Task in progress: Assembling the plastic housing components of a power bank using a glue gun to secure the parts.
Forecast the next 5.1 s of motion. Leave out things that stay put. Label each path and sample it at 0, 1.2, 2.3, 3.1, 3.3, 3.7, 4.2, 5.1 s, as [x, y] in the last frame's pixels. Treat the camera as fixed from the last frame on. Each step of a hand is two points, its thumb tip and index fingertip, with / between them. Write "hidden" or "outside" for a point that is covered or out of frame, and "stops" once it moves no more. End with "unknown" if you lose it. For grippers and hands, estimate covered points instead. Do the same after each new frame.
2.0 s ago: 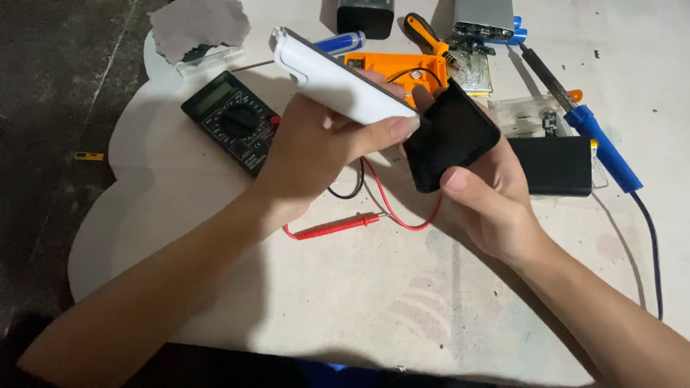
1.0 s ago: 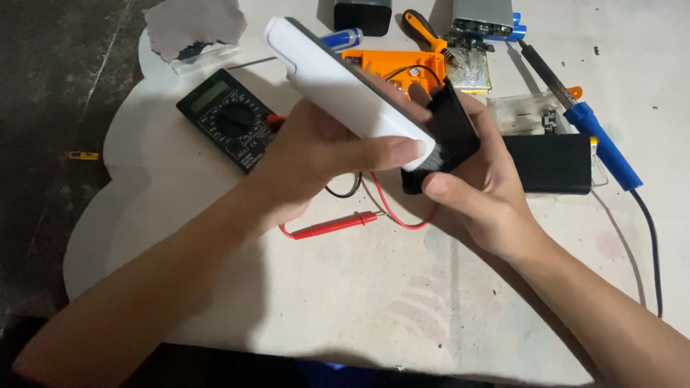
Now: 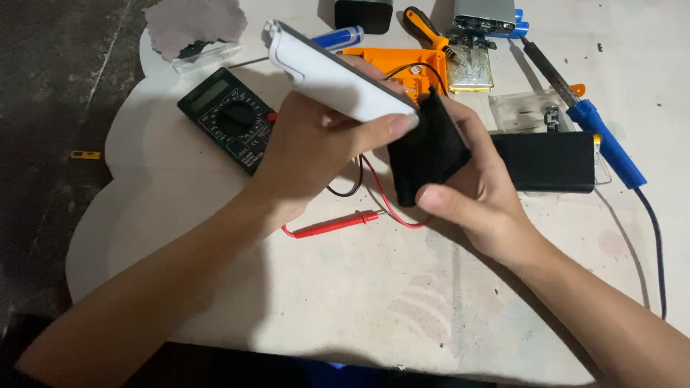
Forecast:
white and gray cleaning brush: [341, 78] [342, 87] [345, 114] [340, 98] [341, 96] stops
black plastic power bank shell: [429, 149] [419, 166] [457, 133] [434, 139] [433, 132] stops
left hand: [408, 123]/[395, 92] [409, 131]/[385, 79] [419, 189]/[413, 105] [393, 163]/[393, 111] [395, 148]/[388, 101] [386, 159]/[387, 117] [392, 161]/[382, 121] [396, 138]/[375, 93]
right hand: [425, 193]/[427, 106] [410, 203]/[417, 108] [474, 140]/[394, 119] [447, 138]/[386, 124] [453, 131]/[397, 124] [469, 118]/[392, 127] [465, 119]/[389, 126] [462, 114]/[391, 126]

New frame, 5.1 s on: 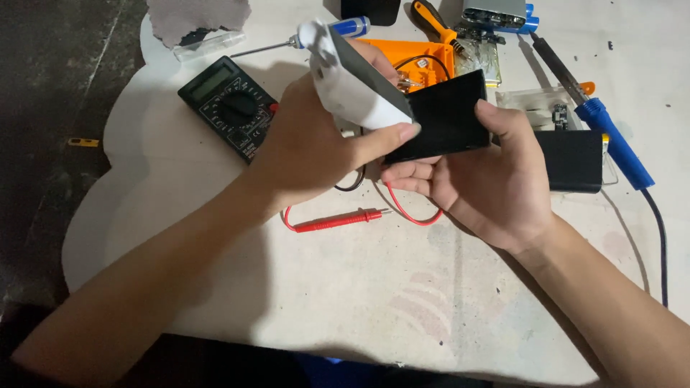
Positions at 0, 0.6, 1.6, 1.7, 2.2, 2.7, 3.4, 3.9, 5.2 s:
white and gray cleaning brush: [359, 83] [368, 98] [355, 79] [351, 68] [367, 76] [380, 90] [380, 88] [372, 75] [356, 71]
black plastic power bank shell: [444, 119] [450, 118] [420, 151] [418, 146] [410, 171] [407, 183] [404, 184] [412, 167] [423, 146]
left hand: [409, 128]/[389, 82] [416, 146]/[410, 88] [419, 138]/[408, 75] [415, 123]/[396, 82] [433, 125]/[403, 117] [439, 160]/[428, 118] [443, 158]/[437, 127] [430, 137]/[412, 119] [416, 124]/[392, 117]
right hand: [477, 105]/[402, 117] [469, 98]/[396, 100] [428, 164]/[394, 138] [421, 173]/[400, 126] [397, 205]/[399, 124] [392, 208]/[401, 87] [394, 208]/[402, 100] [400, 196]/[409, 105] [412, 182]/[413, 107]

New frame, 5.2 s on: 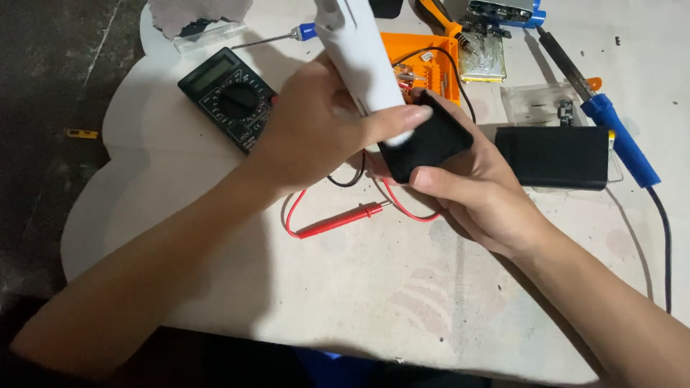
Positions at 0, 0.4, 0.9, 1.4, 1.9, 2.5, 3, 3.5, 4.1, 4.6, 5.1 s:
white and gray cleaning brush: [361, 63] [362, 63] [344, 100] [335, 86] [345, 102] [339, 91] [335, 86] [354, 120] [341, 93] [349, 102] [331, 87]
black plastic power bank shell: [427, 141] [423, 135] [418, 146] [409, 149] [417, 148] [409, 154] [404, 157] [421, 168] [401, 168] [410, 160] [419, 149]
left hand: [421, 117]/[397, 111] [411, 126]/[381, 119] [389, 175]/[386, 136] [383, 146]/[370, 99] [391, 175]/[391, 134] [394, 148]/[385, 101] [391, 141]/[377, 94] [412, 194]/[415, 128] [396, 151]/[379, 94] [391, 180]/[395, 133] [385, 158]/[387, 111]
right hand: [416, 178]/[418, 101] [411, 171]/[423, 93] [405, 206]/[410, 96] [400, 205]/[405, 96] [402, 207]/[405, 103] [402, 209]/[397, 101] [400, 209]/[394, 102] [396, 214]/[398, 102] [393, 216]/[389, 100] [396, 215]/[393, 103] [421, 189]/[403, 106]

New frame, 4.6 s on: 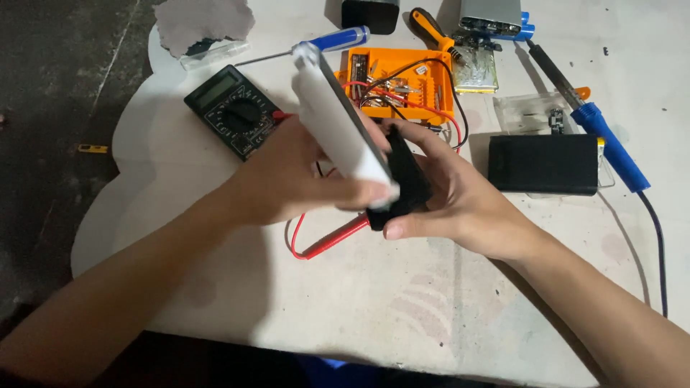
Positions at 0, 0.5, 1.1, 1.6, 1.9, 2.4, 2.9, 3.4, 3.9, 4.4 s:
white and gray cleaning brush: [342, 126] [324, 112] [274, 73] [320, 120] [284, 87] [304, 125] [291, 92] [319, 119] [328, 132] [336, 121]
black plastic power bank shell: [403, 178] [411, 168] [434, 162] [425, 152] [394, 159] [401, 157] [392, 165] [433, 166] [440, 177] [436, 155]
left hand: [384, 199]/[387, 153] [377, 178]/[379, 133] [348, 105]/[324, 67] [384, 169]/[372, 111] [365, 126]/[343, 83] [392, 186]/[371, 124] [380, 149]/[355, 99] [389, 177]/[382, 106] [388, 196]/[388, 140] [393, 191]/[389, 154]
right hand: [390, 232]/[386, 123] [412, 207]/[396, 125] [449, 160]/[387, 132] [427, 197]/[399, 125] [391, 243]/[389, 158] [387, 238]/[398, 159] [383, 248]/[386, 166] [413, 255]/[420, 87] [484, 205]/[397, 119] [506, 132]/[393, 121]

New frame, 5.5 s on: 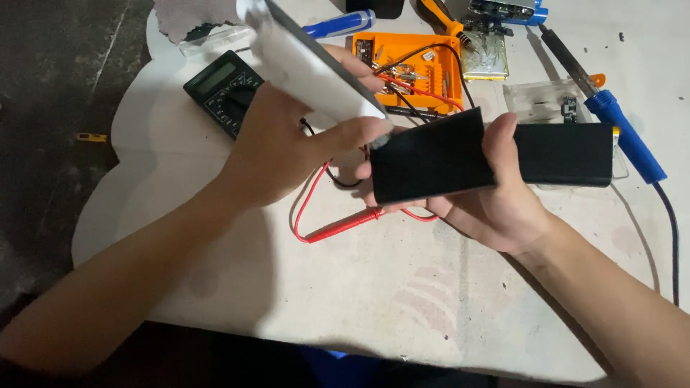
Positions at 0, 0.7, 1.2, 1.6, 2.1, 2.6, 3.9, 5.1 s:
white and gray cleaning brush: [316, 70] [337, 106] [329, 99] [336, 127] [352, 194] [354, 182] [331, 111] [334, 119]
black plastic power bank shell: [431, 157] [433, 162] [418, 175] [425, 183] [443, 173] [449, 173] [431, 175] [428, 183]
left hand: [381, 123]/[371, 82] [398, 177]/[402, 124] [393, 164]/[387, 93] [395, 183]/[399, 101] [413, 263]/[428, 166] [411, 203]/[415, 127] [402, 167]/[391, 96] [400, 178]/[395, 110]
right hand: [513, 122]/[377, 145] [496, 131]/[372, 149] [479, 149]/[363, 173] [463, 172]/[367, 206] [471, 186]/[450, 224] [478, 174]/[409, 205] [396, 264]/[433, 94] [384, 258]/[432, 99]

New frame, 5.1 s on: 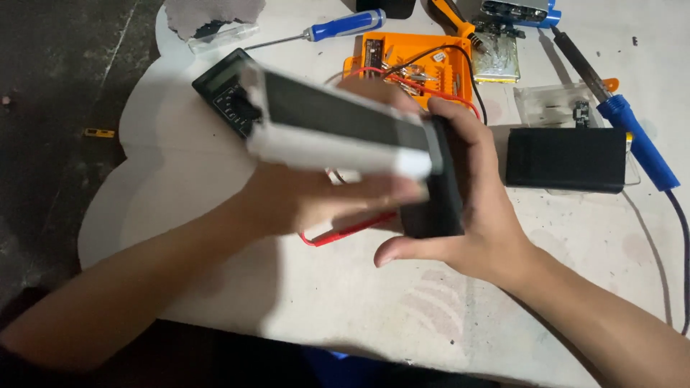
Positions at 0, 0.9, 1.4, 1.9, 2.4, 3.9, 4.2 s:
white and gray cleaning brush: [343, 123] [378, 236] [366, 181] [353, 131] [342, 117] [346, 149] [352, 203]
black plastic power bank shell: [436, 189] [442, 175] [452, 179] [459, 175] [474, 163] [456, 210] [465, 197]
left hand: [408, 184]/[404, 115] [422, 299]/[442, 217] [415, 266]/[432, 178] [412, 211]/[416, 120] [406, 186]/[408, 110] [407, 218]/[411, 162] [407, 203]/[419, 125]
right hand: [389, 263]/[441, 104] [395, 245]/[450, 122] [393, 268]/[451, 112] [415, 267]/[476, 104] [427, 259]/[504, 91] [437, 279]/[422, 123] [425, 231]/[399, 153]

